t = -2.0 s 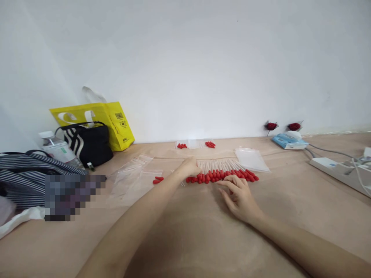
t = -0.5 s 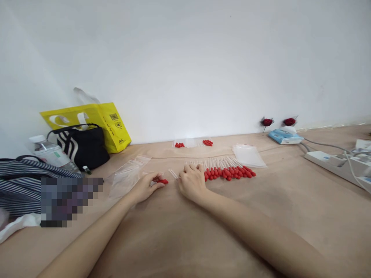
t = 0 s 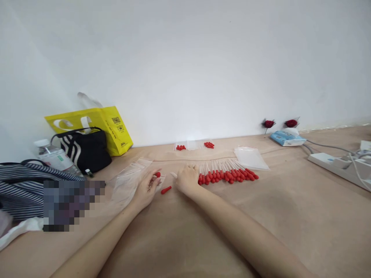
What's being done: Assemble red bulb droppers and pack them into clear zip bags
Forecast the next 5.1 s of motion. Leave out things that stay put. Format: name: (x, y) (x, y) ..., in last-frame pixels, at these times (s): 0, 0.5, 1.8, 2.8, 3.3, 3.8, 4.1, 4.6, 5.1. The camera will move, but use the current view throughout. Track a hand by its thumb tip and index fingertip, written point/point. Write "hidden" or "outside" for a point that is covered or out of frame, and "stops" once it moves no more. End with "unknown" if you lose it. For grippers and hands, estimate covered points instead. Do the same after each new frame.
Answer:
red rubber bulb: (157, 175) (190, 193) (191, 208) (180, 180) stops
clear dropper tube: hidden (208, 186) (201, 206) (182, 169) stops
red rubber bulb: (166, 190) (166, 190) (166, 190) (166, 190) (166, 190) (166, 190) (166, 190) (166, 190) (174, 189)
clear dropper tube: (174, 175) (174, 175) (174, 175) hidden hidden (175, 179) (176, 181) (202, 202) (205, 192)
left hand: (160, 179)/(162, 170) (193, 199)/(190, 192) (196, 208)/(197, 211) (182, 174)/(181, 172) (181, 171)/(179, 175) (171, 176)/(175, 178) (169, 176)/(169, 178) (197, 202)/(197, 202) (175, 192)/(178, 193)
right hand: (179, 176)/(181, 177) (217, 189)/(208, 185) (211, 205)/(203, 208) (216, 197)/(209, 190) (216, 196)/(209, 192) (209, 198)/(205, 200) (210, 198)/(206, 200) (209, 202)/(201, 198) (216, 192)/(209, 193)

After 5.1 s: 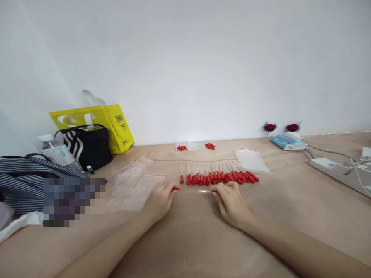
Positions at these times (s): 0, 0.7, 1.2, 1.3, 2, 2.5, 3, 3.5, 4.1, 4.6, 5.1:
red rubber bulb: (175, 188) (189, 197) (193, 204) (192, 203) (185, 185) (182, 175) (184, 178) stops
clear dropper tube: (206, 192) (199, 197) (201, 204) (201, 203) (197, 202) (183, 166) stops
clear zip bag: (143, 192) (143, 192) (143, 192) (143, 192) (143, 192) (146, 189) (149, 188) (151, 186) (205, 202) (215, 211) (215, 213)
left hand: (175, 191)/(178, 193) (193, 197)/(195, 201) (193, 205)/(196, 209) (194, 205)/(197, 209) (189, 201)/(191, 205) (181, 170)/(182, 169) (172, 171)/(171, 173) (161, 183)/(162, 184) (191, 183)/(201, 187) (196, 207)/(196, 203) (199, 229)/(210, 221)
right hand: (216, 193)/(209, 194) (210, 201)/(202, 198) (210, 204)/(204, 207) (209, 203)/(205, 208) (206, 201)/(202, 196) (218, 187)/(214, 181) (218, 188)/(214, 184) (217, 188)/(214, 185) (214, 182)/(211, 184) (213, 197)/(208, 192) (213, 239)/(202, 194)

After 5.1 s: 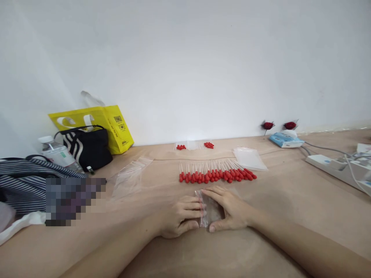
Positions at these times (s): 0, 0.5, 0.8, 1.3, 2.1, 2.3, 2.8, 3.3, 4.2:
red rubber bulb: (181, 178) (181, 178) (181, 178) (162, 185) (168, 198) (183, 198) (198, 203) stops
clear dropper tube: (180, 168) (180, 168) (180, 168) (169, 176) (184, 198) (198, 200) (212, 206) (211, 203) (211, 201)
red rubber bulb: (183, 176) (183, 176) (183, 176) (183, 176) (183, 176) (183, 176) (183, 176) (183, 176) (172, 173)
clear zip bag: (213, 210) (211, 207) (209, 206) (208, 206) (210, 202) (209, 202) (211, 205) (206, 204) (205, 204)
left hand: (198, 226)/(208, 218) (193, 213)/(200, 212) (185, 182)/(179, 178) (163, 187)/(161, 181) (168, 199)/(173, 200) (181, 199)/(186, 198) (194, 207)/(192, 198) (192, 205)/(195, 192) (173, 175)/(172, 178)
right hand: (212, 235)/(201, 192) (213, 223)/(203, 190) (213, 223)/(202, 191) (213, 223)/(203, 192) (210, 217)/(204, 191) (208, 218)/(201, 192) (218, 221)/(207, 190) (217, 213)/(205, 196) (222, 212)/(212, 197)

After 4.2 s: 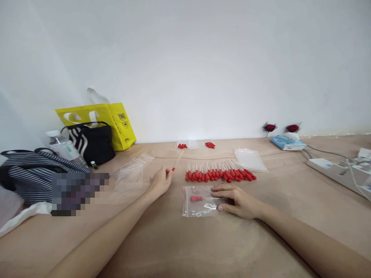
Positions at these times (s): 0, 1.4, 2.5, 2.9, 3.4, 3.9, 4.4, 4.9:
red rubber bulb: (173, 170) (196, 198) (193, 198) (193, 198) (193, 198) (193, 198) (193, 196) (191, 192)
clear dropper tube: (179, 162) (210, 199) (206, 198) hidden hidden hidden hidden hidden
red bulb dropper: (187, 173) (187, 173) (192, 174) (167, 176) (159, 192) (187, 193) (198, 194) (198, 189)
left hand: (173, 172)/(173, 175) (191, 202)/(191, 192) (197, 173)/(198, 173) (158, 174)/(157, 175) (150, 190)/(148, 190) (176, 194)/(176, 193) (187, 189)/(185, 192) (180, 179)/(180, 186)
right hand: (220, 210)/(211, 195) (218, 209)/(209, 195) (218, 214)/(208, 196) (218, 213)/(208, 196) (218, 213)/(209, 196) (219, 214)/(207, 189) (218, 210)/(210, 181) (218, 203)/(210, 194)

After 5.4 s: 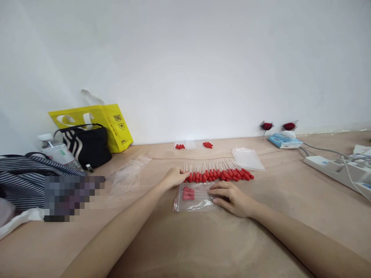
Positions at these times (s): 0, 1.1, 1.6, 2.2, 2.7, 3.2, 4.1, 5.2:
red bulb dropper: (187, 175) (155, 197) (176, 202) (187, 200) (196, 204) stops
red bulb dropper: (182, 175) (182, 175) (182, 175) (182, 175) (182, 175) (183, 173) (180, 166) (182, 151)
red bulb dropper: hidden (190, 174) (190, 174) (190, 174) (190, 174) (190, 174) (155, 206) (189, 209)
left hand: (189, 174)/(184, 180) (147, 198)/(150, 197) (166, 202)/(168, 201) (179, 203)/(174, 199) (184, 206)/(177, 195) (185, 177)/(179, 181) (144, 205)/(147, 208) (180, 210)/(177, 210)
right hand: (215, 202)/(206, 194) (215, 202)/(206, 194) (215, 202)/(207, 194) (215, 215)/(206, 194) stops

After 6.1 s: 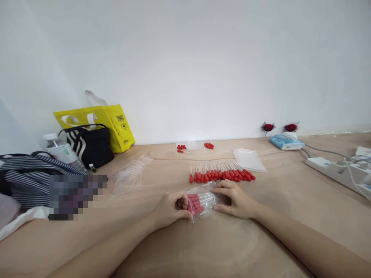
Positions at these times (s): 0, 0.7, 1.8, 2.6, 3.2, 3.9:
clear zip bag: (202, 202) (182, 212) (162, 172) stops
clear zip bag: hidden hidden (126, 176) (209, 195) (211, 206) (206, 207)
left hand: (193, 215)/(185, 210) (168, 223)/(184, 217) (136, 177)/(139, 178) (187, 198)/(187, 188) (194, 220)/(203, 213) (186, 193)/(188, 198)
right hand: (216, 211)/(209, 192) (216, 214)/(207, 196) (217, 213)/(209, 197) (219, 200)/(210, 201) (210, 244)/(200, 203) (212, 230)/(203, 192)

